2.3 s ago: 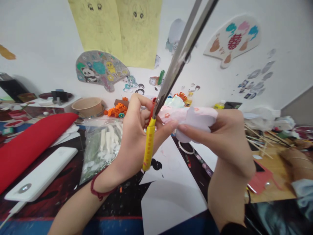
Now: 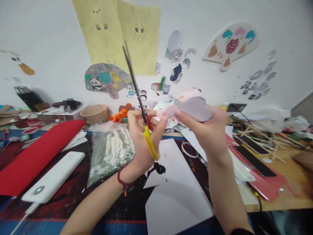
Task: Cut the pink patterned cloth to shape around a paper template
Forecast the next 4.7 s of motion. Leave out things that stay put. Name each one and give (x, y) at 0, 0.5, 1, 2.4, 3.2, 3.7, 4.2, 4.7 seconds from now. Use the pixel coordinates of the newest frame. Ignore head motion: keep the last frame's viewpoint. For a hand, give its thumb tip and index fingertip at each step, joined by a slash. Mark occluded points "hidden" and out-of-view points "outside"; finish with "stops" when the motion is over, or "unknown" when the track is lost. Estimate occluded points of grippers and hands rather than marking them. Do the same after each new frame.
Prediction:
scissors with yellow and red handles: (144, 114) (154, 104) (156, 104) hidden (165, 117) (165, 117) (166, 116) hidden
pink patterned cloth with paper template: (186, 108) (173, 133) (177, 118) (189, 117) (207, 116) (209, 116) (211, 116) (203, 115)
left hand: (169, 115)/(147, 117) (175, 125)/(160, 113) (174, 123)/(153, 110) unknown
right hand: (176, 113)/(189, 124) (172, 138)/(174, 142) unknown

